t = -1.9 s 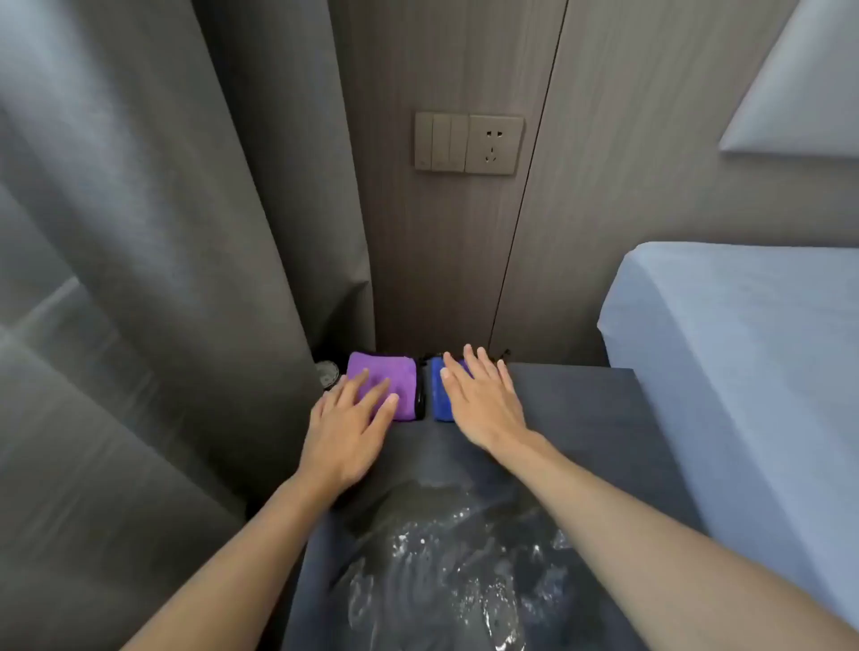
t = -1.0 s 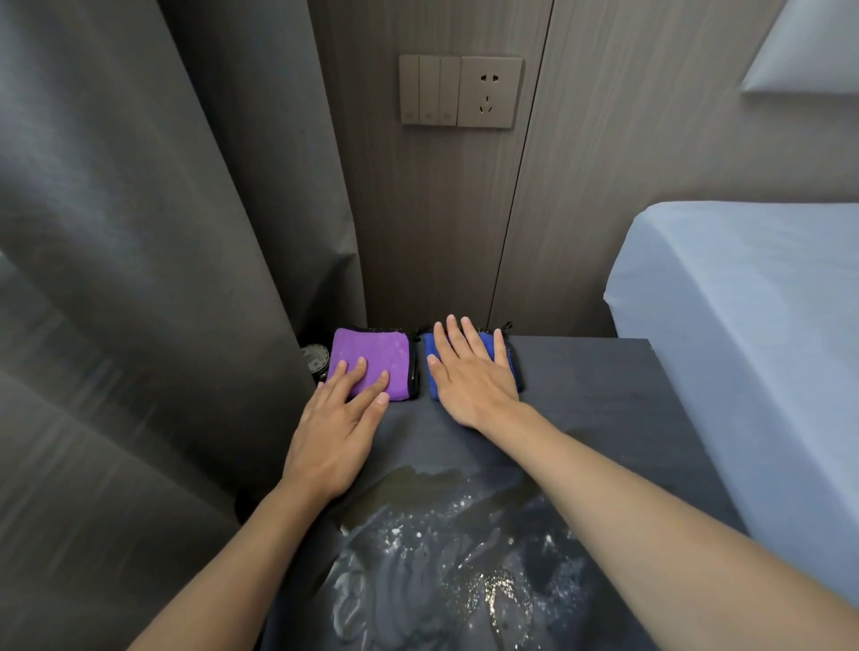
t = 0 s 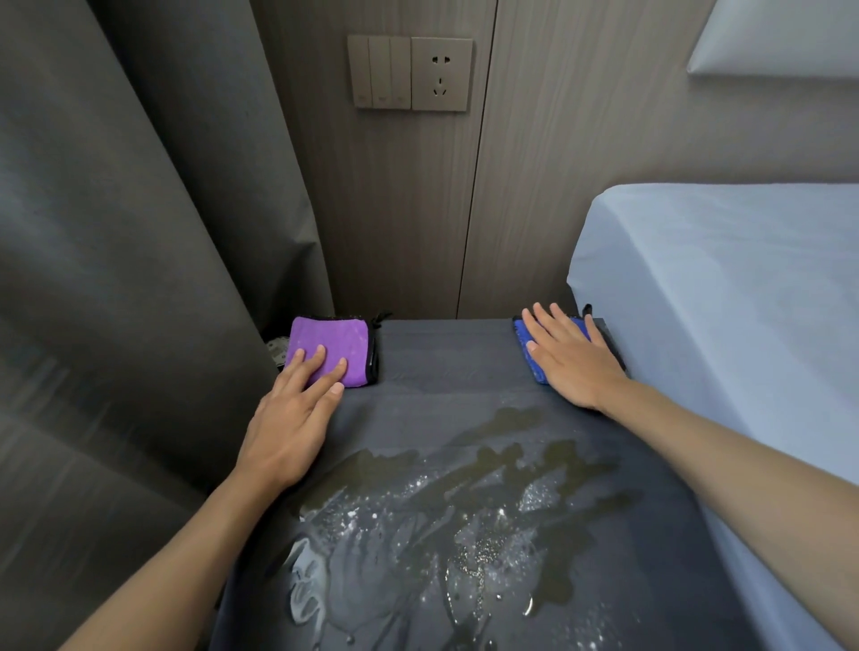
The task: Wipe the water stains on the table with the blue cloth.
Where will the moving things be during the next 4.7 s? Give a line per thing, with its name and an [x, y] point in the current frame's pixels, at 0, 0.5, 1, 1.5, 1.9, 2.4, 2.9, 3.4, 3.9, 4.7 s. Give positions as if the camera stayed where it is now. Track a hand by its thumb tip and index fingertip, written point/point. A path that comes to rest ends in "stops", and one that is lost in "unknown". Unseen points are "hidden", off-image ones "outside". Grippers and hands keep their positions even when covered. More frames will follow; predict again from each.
blue cloth with dark gray back: [566, 349] [595, 378] [539, 405] [471, 411] [430, 421] [386, 438] [350, 445] [331, 457] [357, 473] [459, 452]
left hand: [333, 382]/[342, 357] [328, 375]/[343, 355] [326, 371]/[341, 353] [323, 373]/[341, 352] [293, 373]/[299, 343] [269, 373]/[292, 355] [268, 376]/[294, 361] [258, 391]/[301, 375] [278, 420]/[285, 379] [309, 437]/[315, 385]
right hand: [534, 340]/[528, 308] [563, 353]/[579, 325] [502, 376]/[529, 349] [432, 386]/[458, 351] [387, 401]/[413, 361] [340, 418]/[369, 373] [298, 428]/[323, 379] [277, 477]/[259, 430] [328, 497]/[284, 473] [440, 471]/[398, 445]

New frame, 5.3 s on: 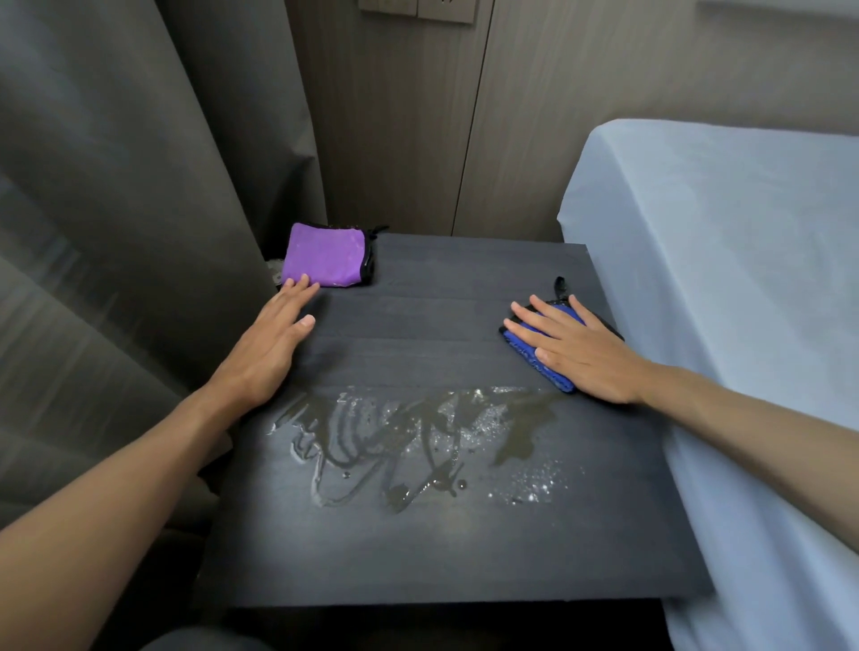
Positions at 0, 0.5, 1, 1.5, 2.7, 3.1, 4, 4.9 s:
blue cloth with dark gray back: [561, 345] [601, 364] [562, 402] [445, 404] [300, 435] [343, 467] [511, 459] [618, 456]
left hand: [304, 317]/[316, 282] [305, 315]/[316, 282] [304, 315]/[318, 283] [295, 325]/[313, 284] [299, 344]/[314, 302] [315, 334]/[315, 299] stops
right hand: [541, 341]/[510, 316] [572, 348]/[571, 312] [532, 367]/[575, 359] [407, 359]/[463, 355] [253, 450]/[237, 406] [317, 492]/[272, 461] [495, 480]/[451, 451] [588, 442]/[568, 395]

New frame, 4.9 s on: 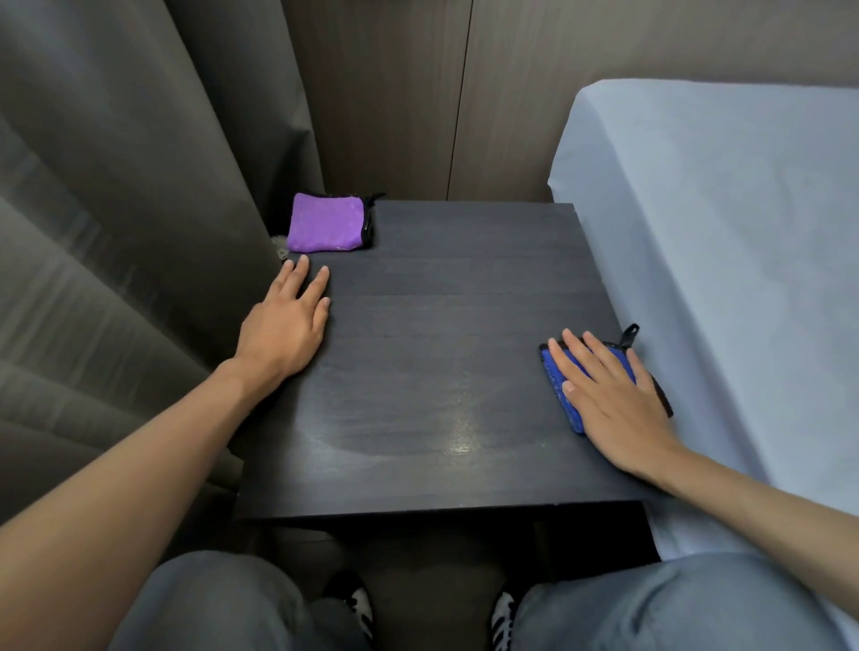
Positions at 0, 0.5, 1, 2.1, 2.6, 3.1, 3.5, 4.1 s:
blue cloth with dark gray back: [601, 387] [588, 430] [494, 455] [306, 452] [414, 470] [581, 457] [603, 455] [608, 450]
left hand: [323, 297]/[321, 265] [324, 296]/[320, 266] [324, 295]/[320, 265] [321, 294]/[320, 259] [321, 295]/[322, 263] [322, 295]/[323, 263] [324, 296]/[323, 265] [351, 297]/[343, 272]
right hand: [575, 376]/[557, 337] [559, 399]/[596, 373] [466, 414]/[521, 405] [245, 462]/[248, 409] [398, 495]/[355, 466] [561, 469]/[519, 434] [603, 442]/[553, 406] [628, 408]/[634, 413]

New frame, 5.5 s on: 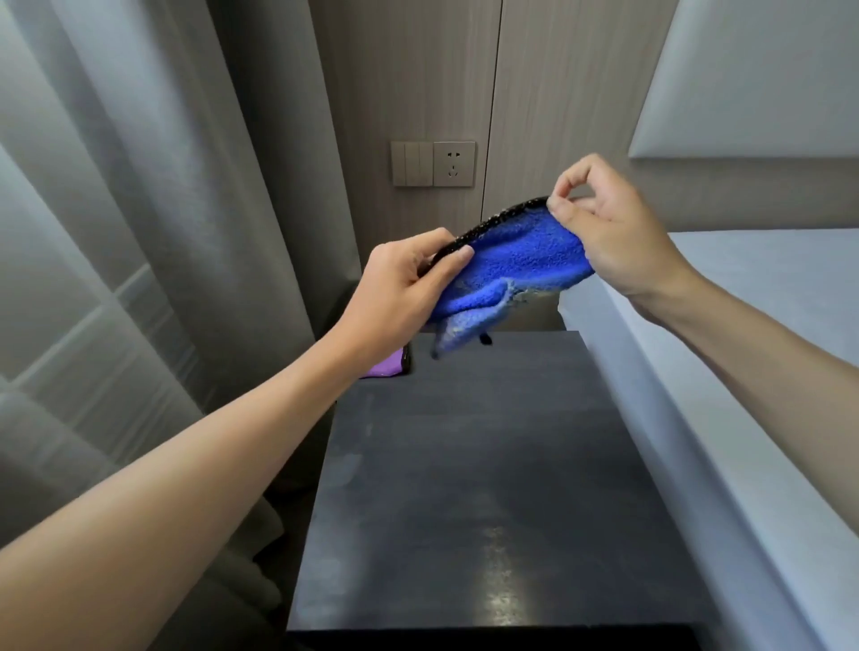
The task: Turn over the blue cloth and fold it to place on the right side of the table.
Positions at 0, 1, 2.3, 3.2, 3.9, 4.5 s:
blue cloth with dark gray back: [507, 268] [505, 326] [513, 256] [518, 279] [594, 302] [576, 345]
left hand: [464, 247]/[451, 277] [488, 258]/[534, 252] [421, 256]/[410, 251] [376, 253]/[417, 262] [535, 312]/[549, 302] [567, 309]/[587, 292]
right hand: [552, 197]/[557, 203] [551, 247]/[519, 237] [592, 236]/[635, 160] [635, 238]/[615, 172] [575, 229]/[559, 136] [567, 247]/[555, 222]

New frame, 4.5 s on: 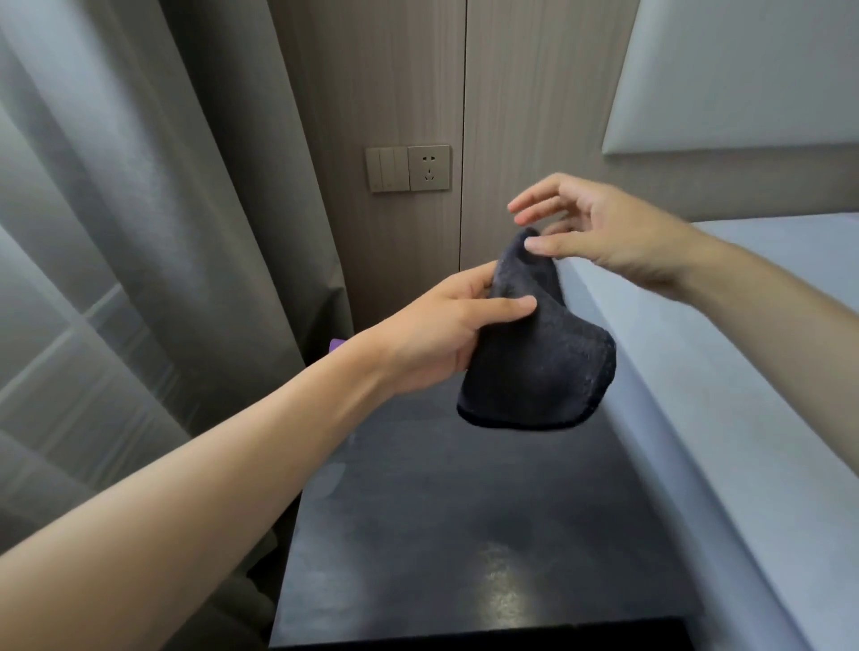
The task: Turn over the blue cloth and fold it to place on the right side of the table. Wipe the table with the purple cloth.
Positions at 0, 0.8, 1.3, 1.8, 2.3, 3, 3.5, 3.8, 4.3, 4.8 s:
blue cloth with dark gray back: [537, 346] [499, 313] [513, 294] [529, 326] [545, 346] stops
purple cloth: [340, 348] [340, 348] [340, 348] [340, 348] [340, 348] [340, 348] [340, 348] [340, 348] [357, 360] [370, 359]
left hand: [529, 311]/[550, 293] [483, 274]/[495, 266] [464, 266]/[466, 256] [492, 278]/[493, 299] [517, 330]/[519, 337] [541, 351]/[528, 324] [533, 349]/[528, 319] [449, 335]/[437, 307] [353, 357]/[346, 339] [375, 359]/[363, 338]
right hand: [529, 249]/[517, 224] [529, 281]/[529, 282] [541, 248]/[580, 267] [547, 302]/[544, 287] [555, 313]/[560, 319] [544, 338]/[541, 313] [540, 340]/[541, 317] [468, 333]/[470, 306] [341, 371]/[353, 334] [371, 363]/[373, 332]

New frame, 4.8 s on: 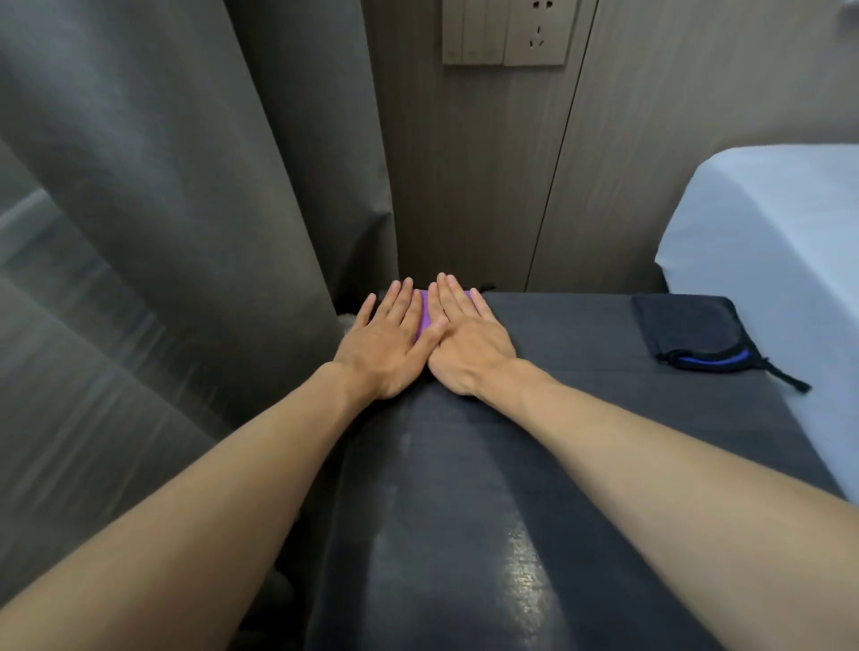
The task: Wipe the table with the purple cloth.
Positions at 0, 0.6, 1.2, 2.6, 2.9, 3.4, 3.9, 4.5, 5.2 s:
purple cloth: [432, 322] [511, 318] [582, 320] [406, 396] [413, 420] [469, 438] [583, 428] [668, 425] [762, 446]
left hand: [441, 323]/[420, 287] [496, 314]/[493, 280] [563, 317]/[567, 280] [398, 400]/[382, 352] [404, 426]/[366, 381] [463, 440]/[420, 393] [565, 434]/[525, 379] [658, 424]/[629, 364] [748, 446]/[735, 383]
right hand: [430, 325]/[434, 280] [505, 315]/[504, 277] [560, 309]/[587, 281] [401, 388]/[399, 343] [409, 415]/[385, 370] [471, 435]/[445, 384] [572, 431]/[544, 374] [655, 421]/[640, 364] [759, 444]/[756, 388]

